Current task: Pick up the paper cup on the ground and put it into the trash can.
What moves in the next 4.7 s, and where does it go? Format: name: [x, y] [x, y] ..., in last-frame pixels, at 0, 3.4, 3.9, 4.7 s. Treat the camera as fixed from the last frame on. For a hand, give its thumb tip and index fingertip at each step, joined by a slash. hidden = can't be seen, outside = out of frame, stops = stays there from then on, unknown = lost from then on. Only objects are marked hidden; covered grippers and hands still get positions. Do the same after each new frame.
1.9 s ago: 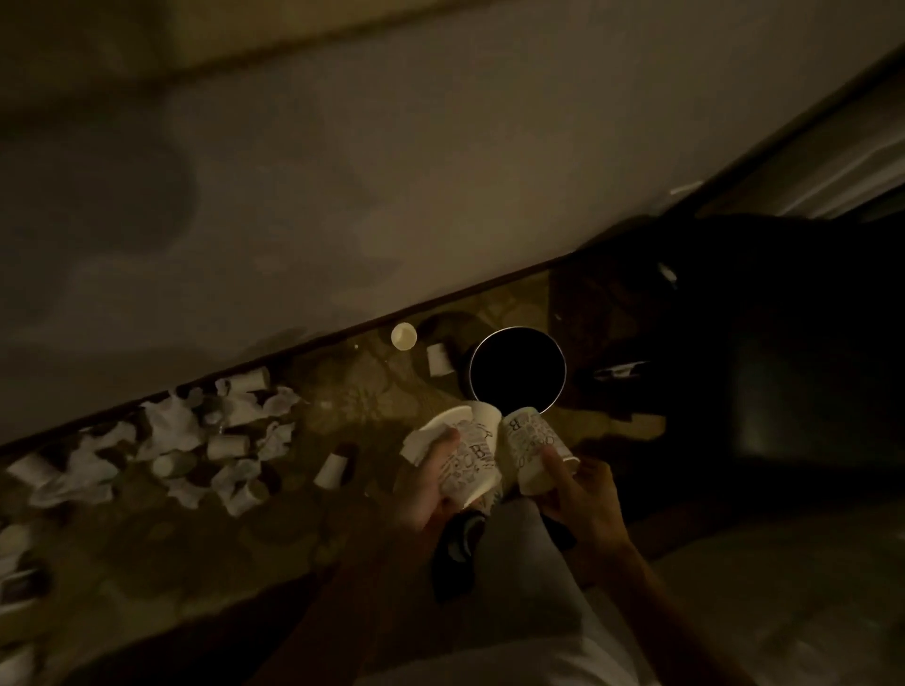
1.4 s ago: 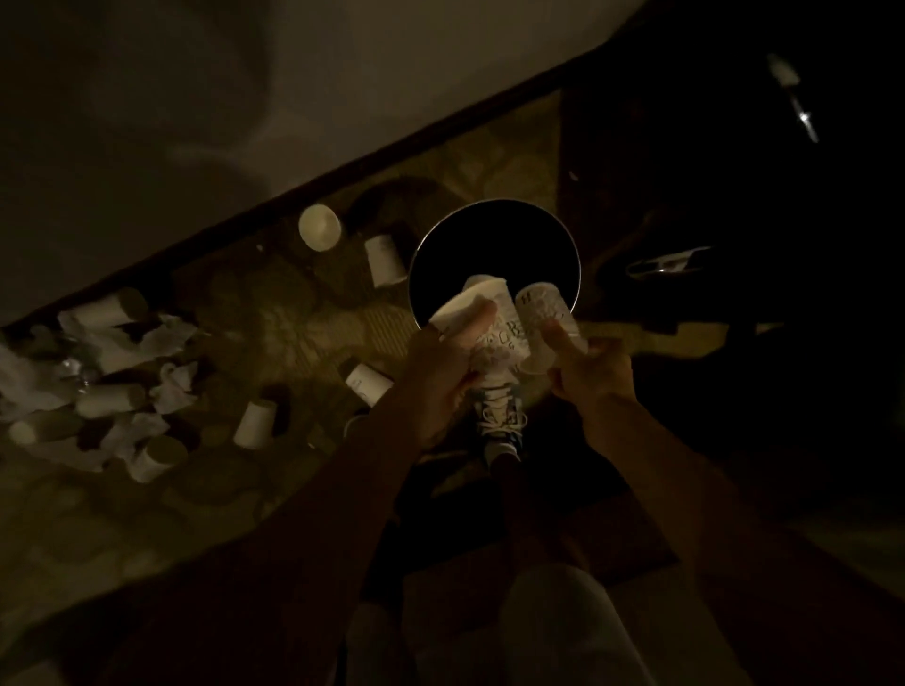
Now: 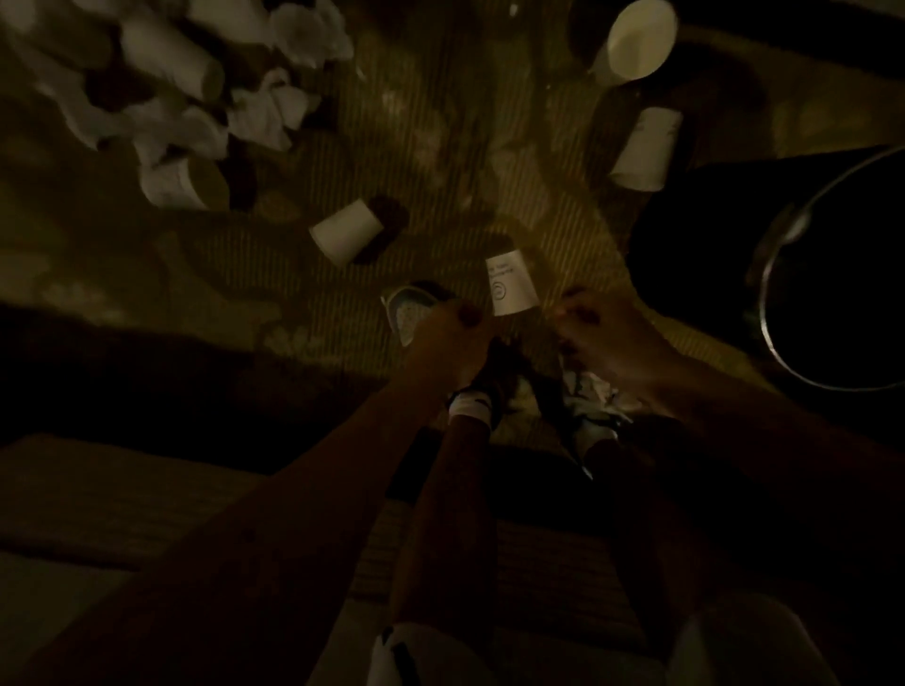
smiley-face paper cup: [512, 281] [824, 101] [843, 341] hidden
white paper cup with small print: [648, 149] [895, 171] outside hidden
white paper cup: [638, 41] [877, 56] [838, 226] hidden
left hand: [496, 314]/[488, 329] outside outside/[891, 276] [422, 255]/[392, 278]
right hand: [553, 310]/[545, 311] outside outside [538, 325]/[551, 320]

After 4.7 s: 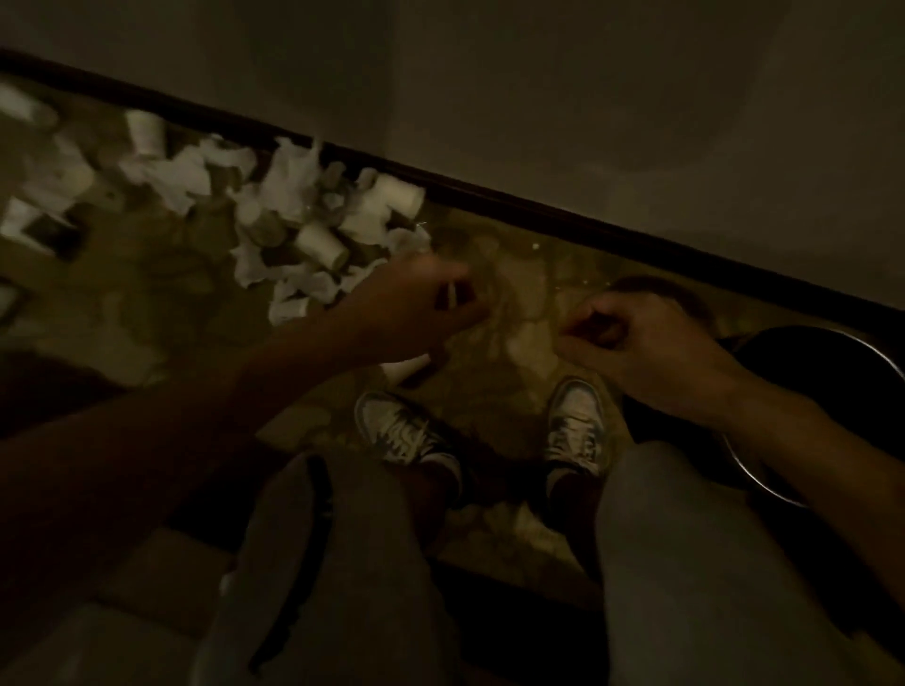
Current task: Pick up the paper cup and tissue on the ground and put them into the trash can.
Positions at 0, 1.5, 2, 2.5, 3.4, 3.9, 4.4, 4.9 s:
cat-face paper cup: [404, 368] [397, 313] [417, 280] [422, 269] [433, 264] stops
crumpled white tissue: [361, 276] [361, 276] [379, 277] [378, 271] [389, 275] hidden hidden hidden
balled-up white tissue: [409, 242] [409, 242] [409, 242] [409, 242] [409, 242] [415, 241] [393, 262] [397, 287]
left hand: [489, 307]/[471, 317] [351, 279]/[361, 285] [376, 289]/[365, 276] [374, 266]/[368, 275] [387, 277]/[379, 279] [403, 244]/[396, 230] [383, 269]/[384, 269] [415, 295]/[396, 279]
right hand: [549, 342]/[556, 341] [381, 329]/[383, 306] [405, 294]/[406, 274] [410, 275]/[412, 268] [421, 265]/[423, 260] [428, 259]/[430, 258] stops

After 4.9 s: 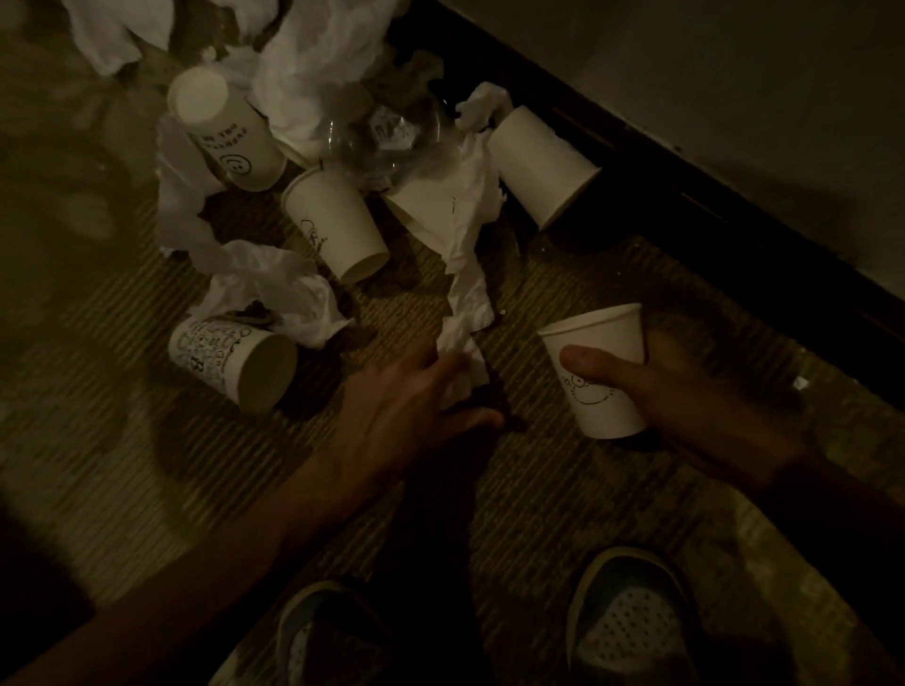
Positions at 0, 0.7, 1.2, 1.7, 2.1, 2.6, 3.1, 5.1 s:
cat-face paper cup: [600, 371] [597, 371] [582, 367] [580, 371] [591, 380] [591, 380] [526, 369] hidden
balled-up white tissue: [461, 361] [457, 296] hidden hidden hidden hidden hidden hidden
long twisted tissue: [472, 212] [475, 210] [420, 318] [464, 386] [513, 374] [481, 291] [372, 325] outside
clear plastic cup: [382, 140] [382, 140] [382, 140] [382, 140] [382, 140] [382, 140] [464, 213] outside
left hand: [499, 413]/[466, 345] [499, 290]/[463, 280] [409, 379]/[406, 396] [455, 358]/[432, 349] [512, 422]/[496, 383] [500, 273]/[489, 249] [430, 301]/[400, 305] unknown
right hand: [576, 365]/[564, 337] [571, 368]/[556, 341] [551, 362]/[544, 340] [552, 368]/[543, 332] [566, 376]/[554, 347] [564, 376]/[553, 346] [499, 364]/[495, 328] unknown

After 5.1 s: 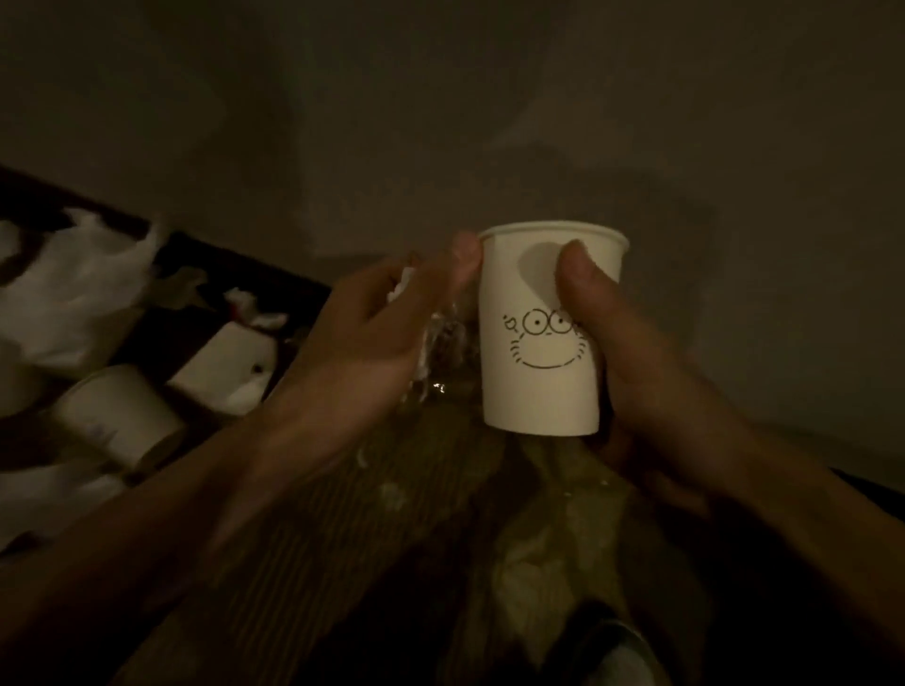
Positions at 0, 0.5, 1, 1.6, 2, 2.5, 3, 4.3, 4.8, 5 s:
bear-print paper cup: [297, 373] [297, 373] [297, 373] [297, 373] [297, 373] [297, 373] [297, 373] [207, 472] [19, 453] outside
wrinkled white tissue: [50, 502] [50, 502] [50, 502] [50, 502] [50, 502] [50, 502] [50, 502] [14, 515] [27, 474] outside

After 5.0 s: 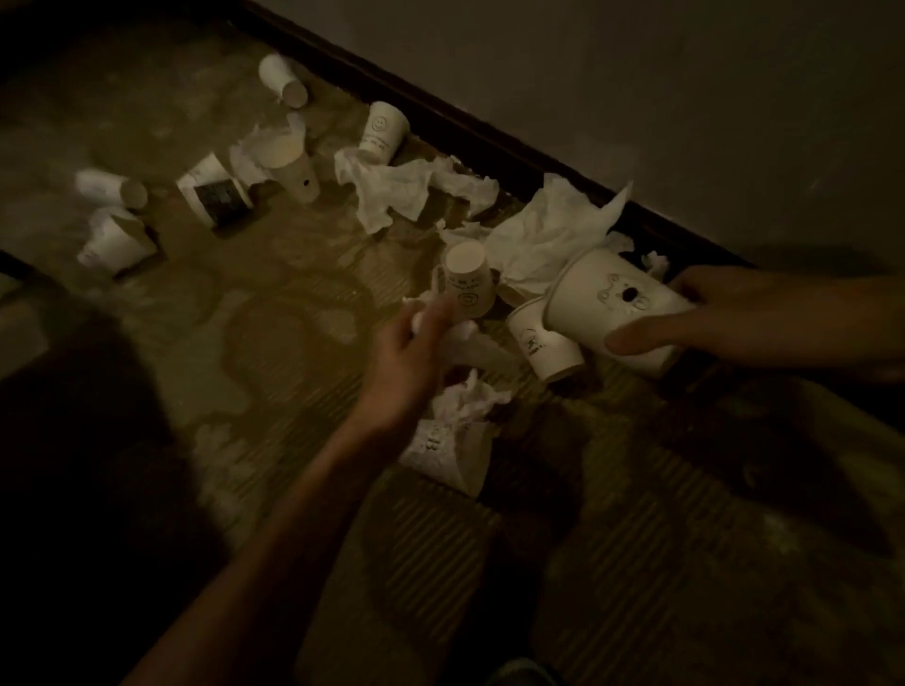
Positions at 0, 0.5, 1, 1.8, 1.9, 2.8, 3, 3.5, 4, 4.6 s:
bear-print paper cup: [619, 311] [546, 336] [542, 349] [530, 324] [541, 315] [647, 270] [664, 282] [678, 277] [720, 257] [701, 301]
wrinkled white tissue: [468, 399] [468, 399] [482, 384] hidden hidden hidden hidden hidden hidden hidden
narrow white tissue: [422, 322] [422, 322] [422, 322] [422, 322] [442, 315] [531, 247] [532, 244] [534, 236] [592, 293] [619, 310]
large white tissue: [554, 233] [554, 233] [554, 233] [554, 233] [554, 233] [554, 233] [577, 221] [594, 230] [659, 288] [663, 354]
left hand: [438, 297]/[465, 310] [430, 312]/[442, 365] [504, 391]/[478, 395] [443, 276]/[407, 266] [460, 297]/[429, 281] [565, 238]/[531, 218] [590, 266]/[553, 236] [546, 214]/[540, 237] [653, 281]/[636, 292] [650, 265]/[656, 308]
right hand: [615, 352]/[634, 326] [525, 356]/[545, 351] [522, 364]/[545, 360] [511, 330]/[529, 335] [521, 321]/[537, 330] [644, 270]/[623, 294] [665, 284]/[636, 302] [681, 282]/[650, 298] [743, 247]/[661, 267] [722, 290]/[645, 312]

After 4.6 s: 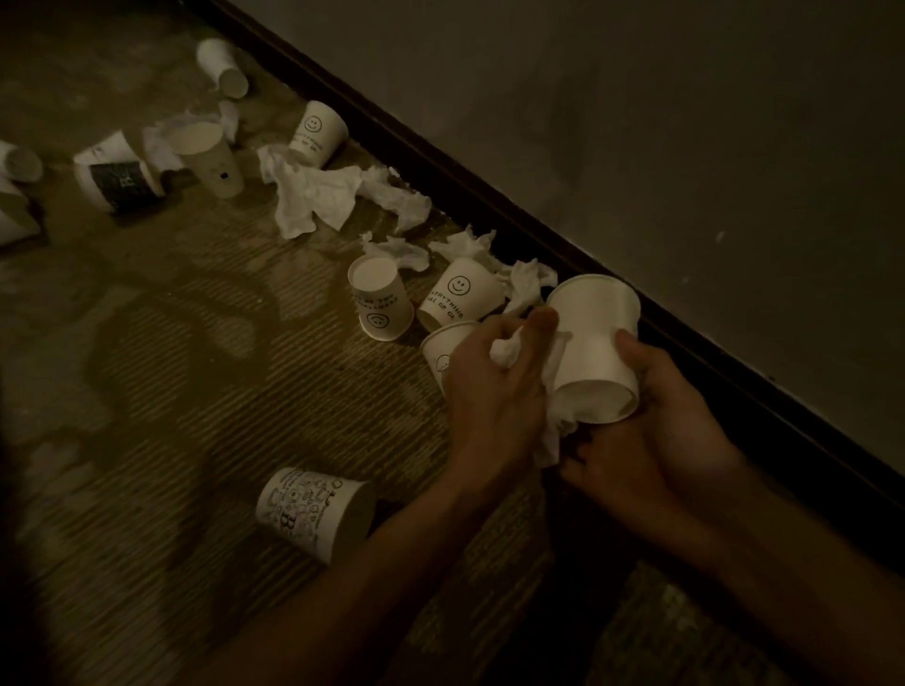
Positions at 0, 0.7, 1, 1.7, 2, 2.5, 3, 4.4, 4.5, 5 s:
flattened bear-print paper cup: [548, 365] [548, 365] [548, 365] [548, 365] [548, 365] [548, 365] [548, 365] [605, 427] stops
small tissue scrap: [578, 305] [578, 305] [578, 305] [578, 305] [578, 305] [578, 305] [578, 305] [599, 341] [603, 344] [588, 331]

